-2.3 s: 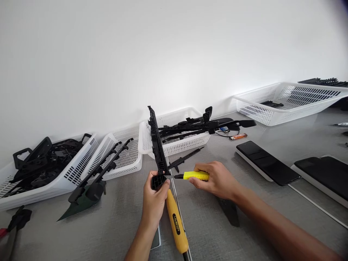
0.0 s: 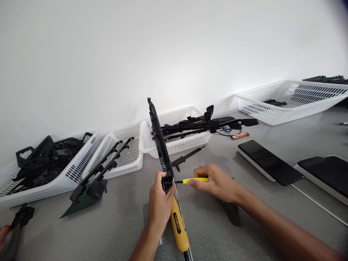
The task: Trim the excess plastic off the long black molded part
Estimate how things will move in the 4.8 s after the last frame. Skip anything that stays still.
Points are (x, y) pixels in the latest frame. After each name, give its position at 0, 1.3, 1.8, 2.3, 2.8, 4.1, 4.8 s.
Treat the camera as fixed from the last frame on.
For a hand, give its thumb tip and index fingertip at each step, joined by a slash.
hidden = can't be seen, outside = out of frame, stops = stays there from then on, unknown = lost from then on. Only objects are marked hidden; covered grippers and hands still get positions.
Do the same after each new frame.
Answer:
slim yellow utility knife: (190, 181) (191, 174) (192, 174) (193, 169) (188, 178) (190, 176) (189, 174)
left hand: (174, 181)/(170, 181) (174, 178)/(168, 183) (175, 179)/(168, 184) (175, 179)/(169, 185) (174, 178)/(168, 183) (170, 177)/(161, 180) (170, 176)/(162, 173)
right hand: (186, 181)/(207, 184) (188, 173)/(204, 181) (189, 174)/(205, 180) (191, 168)/(206, 176) (183, 178)/(202, 184) (186, 175)/(204, 180) (187, 173)/(204, 178)

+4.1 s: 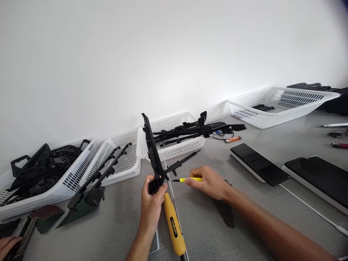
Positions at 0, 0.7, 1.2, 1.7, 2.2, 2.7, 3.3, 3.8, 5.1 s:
slim yellow utility knife: (186, 180) (185, 178) (186, 176) (184, 176) (184, 174) stops
left hand: (167, 181)/(158, 186) (167, 181)/(159, 178) (164, 179)/(159, 186) stops
right hand: (182, 180)/(199, 184) (182, 177)/(199, 182) (184, 175)/(201, 180) (181, 175)/(198, 182) (181, 173)/(198, 181) stops

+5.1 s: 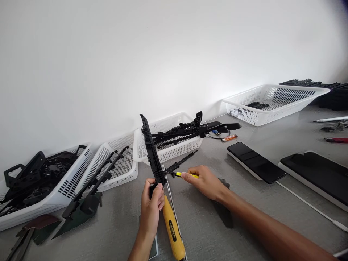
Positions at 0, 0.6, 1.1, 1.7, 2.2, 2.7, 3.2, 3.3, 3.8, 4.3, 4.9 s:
long black molded plastic part: (152, 153) (153, 153) (153, 153) (155, 153) (155, 154) (152, 167) (159, 173) (162, 173) (157, 182) (159, 184) (160, 186)
slim yellow utility knife: (182, 175) (182, 174) (183, 173) (185, 168) (184, 169) (182, 179) (184, 173) (185, 170) (182, 177) (181, 181) (183, 177)
left hand: (161, 182)/(158, 190) (163, 182)/(159, 189) (163, 182)/(160, 189) (164, 183)/(160, 190) (164, 183)/(161, 188) (157, 182)/(167, 179) (166, 188)/(174, 182) (168, 190)/(174, 180) (162, 184)/(166, 176) (154, 179)/(169, 194) (155, 180)/(170, 183)
right hand: (180, 173)/(196, 181) (180, 172)/(196, 180) (180, 170)/(197, 179) (183, 166)/(198, 176) (183, 167)/(197, 176) (179, 178)/(196, 184) (181, 172)/(197, 180) (182, 169)/(198, 177) (179, 176)/(196, 183) (177, 181)/(196, 186) (180, 176)/(198, 183)

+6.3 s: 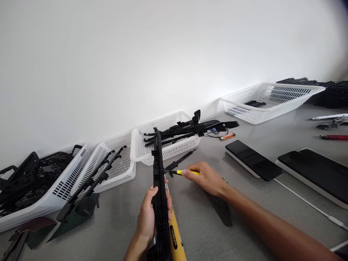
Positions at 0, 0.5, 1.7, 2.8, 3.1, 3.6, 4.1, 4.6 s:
long black molded plastic part: (159, 186) (162, 189) (160, 201) (160, 201) (161, 201) (162, 201) stops
slim yellow utility knife: (182, 173) (183, 171) (180, 179) (183, 176) (183, 175) (179, 181) stops
left hand: (158, 184)/(167, 183) (163, 184)/(170, 194) (156, 179)/(166, 191) (158, 181)/(166, 188) (159, 181)/(166, 190) (161, 181)/(169, 188) stops
right hand: (180, 170)/(197, 178) (181, 170)/(198, 176) (177, 177)/(195, 183) (178, 176)/(195, 181) (178, 176)/(195, 181) (175, 181)/(194, 185) (175, 182)/(193, 186) (175, 178)/(192, 184)

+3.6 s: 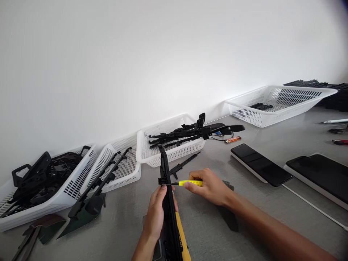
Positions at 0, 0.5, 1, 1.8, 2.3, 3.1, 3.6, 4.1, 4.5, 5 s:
long black molded plastic part: (168, 203) (169, 203) (169, 202) (169, 203) (169, 203) (169, 206) (169, 208) stops
slim yellow utility knife: (185, 183) (184, 184) (185, 182) (185, 181) (185, 181) (187, 184) (187, 188) (192, 171) (192, 171) (197, 164)
left hand: (166, 183)/(174, 190) (169, 184)/(176, 191) (167, 183)/(176, 191) (167, 184)/(176, 189) (168, 184)/(176, 189) (169, 191)/(177, 188) (169, 190)/(173, 180) (172, 192)/(176, 184) (172, 192)/(176, 184) (173, 195)/(178, 187)
right hand: (181, 183)/(199, 188) (181, 184)/(198, 189) (181, 180)/(198, 187) (182, 179)/(199, 187) (182, 180)/(199, 187) (185, 183)/(203, 187) (183, 191)/(203, 191) (190, 168)/(207, 176) (190, 169)/(206, 176) (195, 163)/(209, 172)

